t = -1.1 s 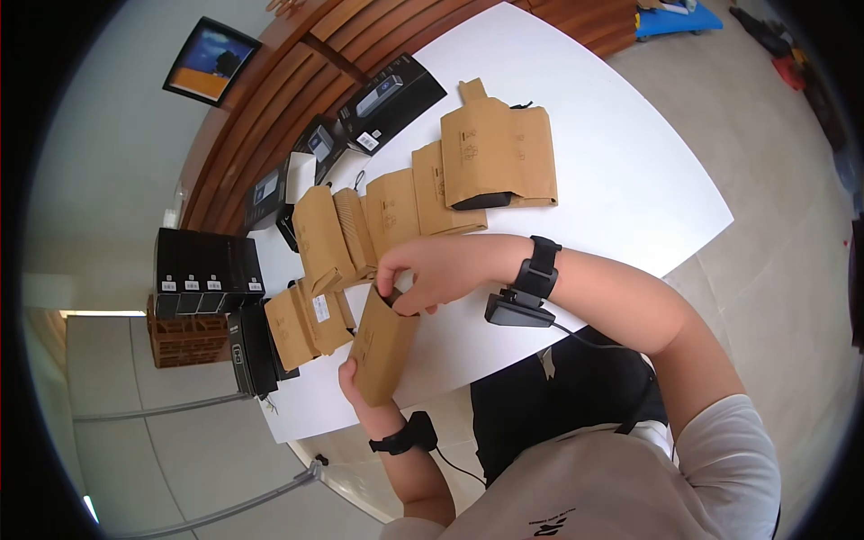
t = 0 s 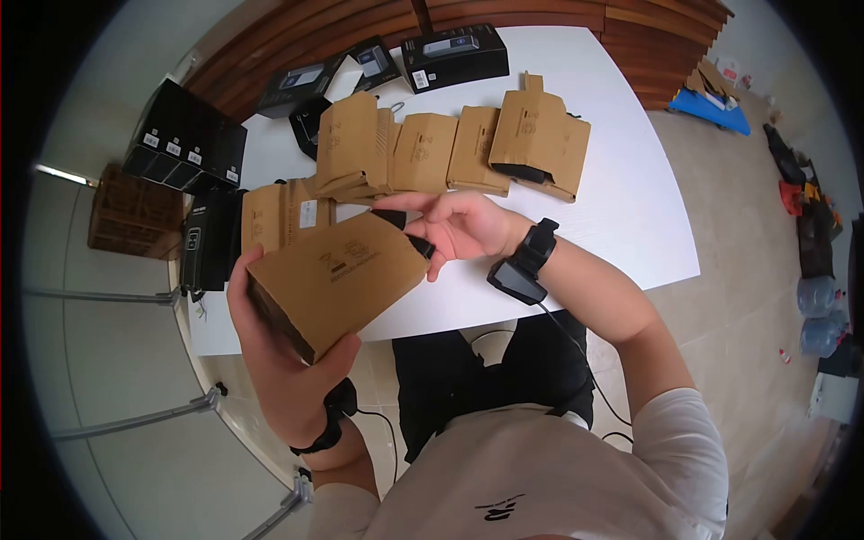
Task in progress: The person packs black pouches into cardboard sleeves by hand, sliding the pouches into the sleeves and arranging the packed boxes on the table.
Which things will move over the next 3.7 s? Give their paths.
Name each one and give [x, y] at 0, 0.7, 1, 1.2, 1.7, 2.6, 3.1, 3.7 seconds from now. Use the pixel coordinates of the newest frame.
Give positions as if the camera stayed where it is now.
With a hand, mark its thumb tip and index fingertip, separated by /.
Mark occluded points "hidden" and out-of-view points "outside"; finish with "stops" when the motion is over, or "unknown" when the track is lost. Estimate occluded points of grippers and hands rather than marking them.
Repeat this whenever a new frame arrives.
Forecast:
brown cardboard sleeve: [335, 283] [325, 286] [359, 266] [356, 259] [364, 246] [437, 168] [400, 188] [414, 216]
black pouch: [409, 236] [392, 215] [402, 210] [398, 210] [389, 189] [405, 144] [414, 120] hidden
left hand: [346, 339]/[259, 244] [302, 342]/[275, 283] [345, 303]/[303, 264] [339, 310]/[304, 258] [388, 292]/[343, 251] [406, 207]/[406, 181] [369, 213]/[362, 190] [379, 236]/[388, 211]
right hand: [429, 222]/[377, 215] [415, 191]/[401, 165] [406, 209]/[390, 185] [413, 203]/[390, 178] [407, 213]/[395, 187] [453, 146]/[477, 121] [429, 196]/[437, 137] [428, 187]/[431, 159]

